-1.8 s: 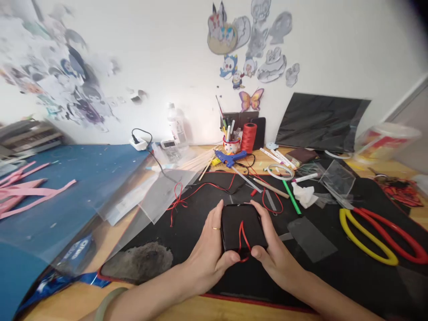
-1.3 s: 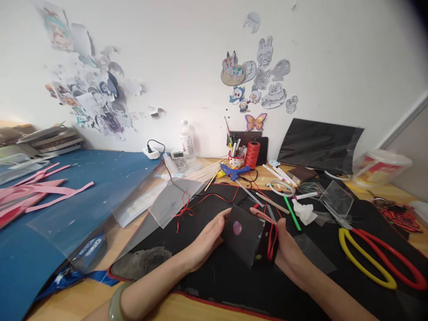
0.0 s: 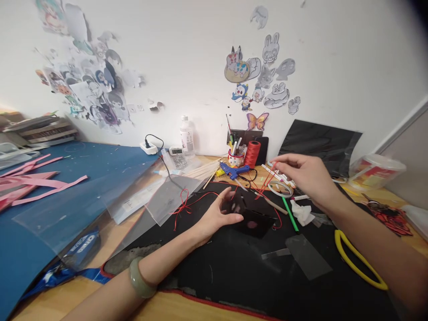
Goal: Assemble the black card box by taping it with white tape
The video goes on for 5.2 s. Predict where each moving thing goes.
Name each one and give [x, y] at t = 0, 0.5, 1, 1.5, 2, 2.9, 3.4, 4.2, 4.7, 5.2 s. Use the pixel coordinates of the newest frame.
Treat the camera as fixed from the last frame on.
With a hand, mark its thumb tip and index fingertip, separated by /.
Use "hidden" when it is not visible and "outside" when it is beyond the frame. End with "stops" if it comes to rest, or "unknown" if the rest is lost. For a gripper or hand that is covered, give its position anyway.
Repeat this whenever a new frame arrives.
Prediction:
black card box with red cord: [249, 217] [259, 183] [271, 182] [258, 192] [251, 224] [255, 220] [255, 222] [254, 222] [249, 222] [245, 220]
left hand: [241, 212]/[233, 189] [213, 191]/[214, 190] [212, 193]/[211, 194] [211, 194]/[211, 194] [212, 200]/[213, 194] [243, 230]/[243, 196] [248, 237]/[239, 207] [249, 239]/[243, 209] [245, 231]/[243, 210] [249, 236]/[243, 214]
right hand: [273, 165]/[270, 164] [279, 137]/[277, 137] [281, 132]/[277, 131] [274, 139]/[272, 138] [271, 164]/[269, 162] [266, 233]/[262, 199] [271, 238]/[264, 208] [271, 242]/[266, 211] [265, 235]/[265, 222] [258, 235]/[258, 222]

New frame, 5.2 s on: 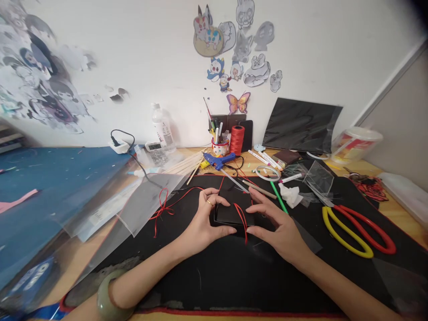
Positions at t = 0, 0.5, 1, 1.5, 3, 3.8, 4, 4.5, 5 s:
black card box with red cord: [232, 213] [232, 211] [230, 212] [231, 213] [230, 212] [229, 206] [229, 205] [224, 213] [224, 213]
white tape roll: [267, 173] [267, 173] [267, 173] [267, 173] [267, 173] [265, 169] [273, 166] [255, 187] [292, 181]
left hand: [237, 231]/[229, 207] [237, 228]/[228, 205] [237, 229]/[230, 194] [236, 228]/[228, 190] [233, 224]/[230, 194] [231, 217]/[219, 185] [220, 203]/[216, 184] [247, 209]/[237, 200] [227, 197]/[227, 177]
right hand: [247, 228]/[246, 214] [248, 227]/[247, 213] [247, 224]/[247, 214] [246, 222]/[247, 214] [248, 227]/[250, 216] [262, 169]/[262, 163] [264, 180]/[264, 182] [253, 212]/[245, 209] [258, 187]/[246, 181]

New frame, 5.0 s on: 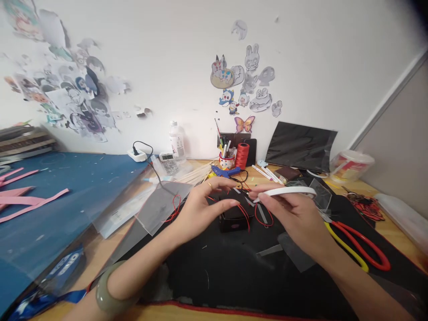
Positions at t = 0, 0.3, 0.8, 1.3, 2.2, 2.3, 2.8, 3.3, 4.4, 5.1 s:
black card box with red cord: [234, 217] [234, 215] [245, 221] [253, 231] [247, 223] [248, 223] [247, 221] [248, 222] [248, 229] [248, 228]
white tape roll: [288, 193] [302, 201] [297, 204] [304, 212] [284, 232] [284, 230] [276, 224] [274, 225] [271, 225] [288, 216]
left hand: [237, 202]/[237, 187] [229, 233]/[235, 193] [250, 228]/[247, 198] [267, 221]/[269, 222] [252, 243]/[255, 203] [251, 243]/[256, 204] [254, 242]/[256, 204] [254, 243]/[259, 206] [256, 245]/[266, 219] [256, 244]/[262, 220]
right hand: [261, 195]/[252, 191] [286, 199]/[274, 200] [288, 197]/[278, 203] [278, 216]/[277, 216] [265, 239]/[265, 240] [265, 236]/[264, 237] [259, 231]/[261, 234] [258, 232]/[261, 235] [258, 235]/[260, 234] [267, 221]/[271, 222]

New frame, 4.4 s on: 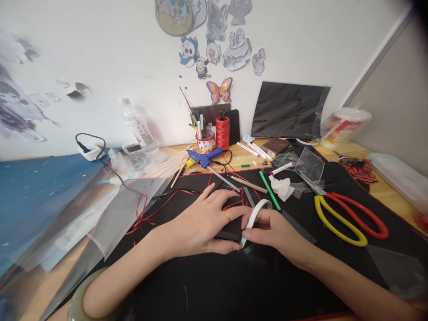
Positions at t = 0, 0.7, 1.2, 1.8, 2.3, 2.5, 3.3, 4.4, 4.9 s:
black card box with red cord: [231, 226] [230, 226] [230, 226] [232, 227] [231, 227] [232, 227] [223, 226] [224, 230] [222, 229]
white tape roll: [259, 217] [278, 204] [276, 209] [284, 219] [284, 213] [283, 209] [272, 223] [276, 231] [276, 230]
left hand: [240, 248]/[251, 211] [240, 246]/[247, 212] [241, 246]/[246, 211] [241, 247]/[246, 209] [241, 247]/[248, 198] [238, 245]/[246, 196] [227, 228]/[222, 210] [227, 228]/[228, 222] [227, 229]/[227, 217]
right hand: [242, 235]/[246, 231] [252, 216]/[257, 215] [244, 218]/[246, 219] [250, 220]/[238, 219] [252, 218]/[237, 215] [253, 217]/[244, 215] [244, 225]/[239, 226] [246, 231]/[242, 231] [245, 231]/[243, 233]

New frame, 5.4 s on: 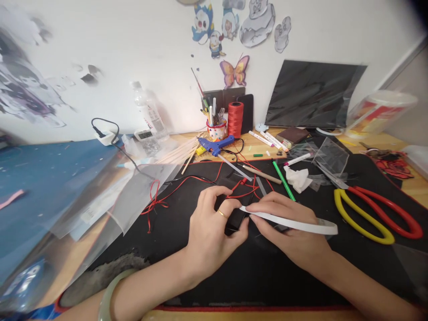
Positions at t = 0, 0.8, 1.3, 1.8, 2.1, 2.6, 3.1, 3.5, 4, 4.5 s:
black card box with red cord: [235, 217] [236, 216] [235, 216] [235, 216] [236, 217] [236, 217] [236, 217] [237, 217] [238, 204] [243, 200]
white tape roll: [301, 225] [301, 223] [303, 225] [300, 226] [301, 228] [303, 230] [301, 231] [298, 228] [294, 229] [288, 237]
right hand: [256, 214]/[246, 212] [258, 214]/[252, 215] [259, 215]/[253, 217] [258, 218]/[255, 221] [257, 218]/[253, 220] [257, 219]/[253, 220] [256, 219]/[252, 221] [254, 219]/[247, 216] [255, 220]/[249, 216] [250, 232]/[245, 220]

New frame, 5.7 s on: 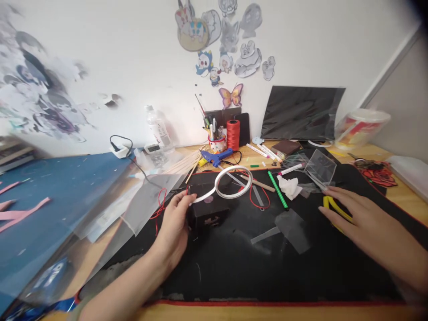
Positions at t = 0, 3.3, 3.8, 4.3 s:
black card box with red cord: [208, 210] [178, 264] [178, 264] [216, 217]
white tape roll: [233, 182] [199, 233] [182, 210] hidden
red and yellow scissors: hidden [284, 241] [296, 237] [309, 243]
left hand: [199, 193]/[196, 191] [203, 211]/[217, 208] [182, 206]/[200, 181] [230, 231]/[219, 180]

